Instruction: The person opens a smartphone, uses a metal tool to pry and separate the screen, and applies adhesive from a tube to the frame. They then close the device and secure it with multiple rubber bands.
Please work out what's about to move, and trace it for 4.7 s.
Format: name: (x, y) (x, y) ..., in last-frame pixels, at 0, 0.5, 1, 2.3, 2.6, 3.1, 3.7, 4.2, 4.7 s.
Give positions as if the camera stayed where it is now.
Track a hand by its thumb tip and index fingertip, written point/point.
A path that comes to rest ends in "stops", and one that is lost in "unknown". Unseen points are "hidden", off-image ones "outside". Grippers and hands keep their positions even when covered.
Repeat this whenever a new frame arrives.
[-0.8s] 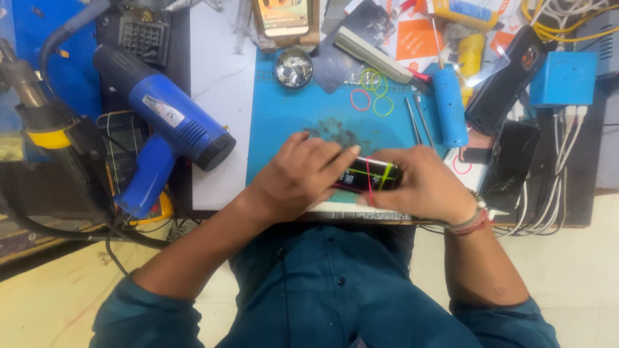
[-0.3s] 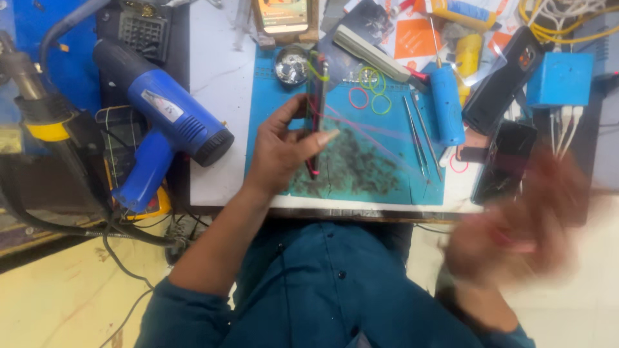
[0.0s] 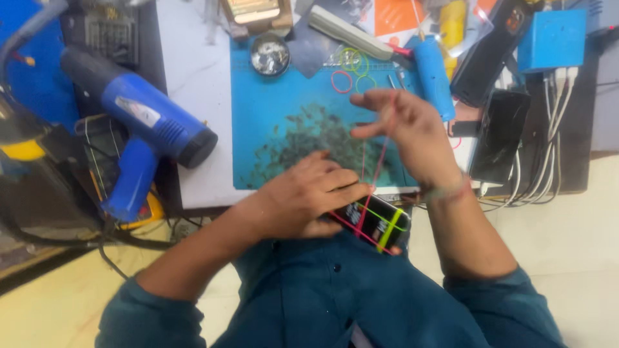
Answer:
smartphone wrapped in rubber bands: (360, 217) (318, 149) (334, 152) (324, 154) (323, 155) (321, 157) (321, 163) (317, 158) (326, 154)
pink rubber band: (375, 179) (356, 158) (367, 153) (326, 148) (324, 150) (322, 151) (322, 156) (318, 153) (326, 149)
black phone in a dark case: (489, 52) (489, 52) (489, 52) (489, 61) (500, 63) (549, 91) hidden hidden hidden
left hand: (331, 224)/(359, 176) (324, 187)/(319, 129) (332, 181)/(327, 125) (332, 175)/(327, 139) (329, 179)/(325, 141) (327, 181)/(324, 143) (328, 187)/(324, 148) (327, 182)/(320, 144) (334, 182)/(327, 140)
right hand: (372, 128)/(366, 93) (384, 143)/(369, 131) (346, 169)/(363, 109) (452, 129)/(465, 119) (479, 128)/(481, 124) (581, 104)/(582, 93) (444, 87)/(445, 69) (386, 98)/(387, 79) (345, 163)/(346, 154)

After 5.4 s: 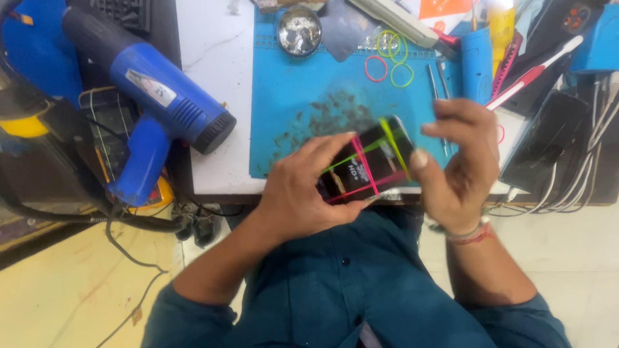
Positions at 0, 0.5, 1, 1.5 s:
smartphone wrapped in rubber bands: (363, 164) (360, 192) (319, 133) (344, 130)
pink rubber band: (364, 164) (362, 190) (312, 122) (333, 127)
green rubber band: (401, 75) (401, 75) (398, 73) (346, 188)
left hand: (360, 201)/(351, 135) (340, 213)/(362, 158) (331, 146)/(321, 119) (346, 196)/(342, 174)
right hand: (409, 152)/(414, 140) (394, 170)/(373, 165) (400, 84)/(402, 67) (371, 182)/(365, 170)

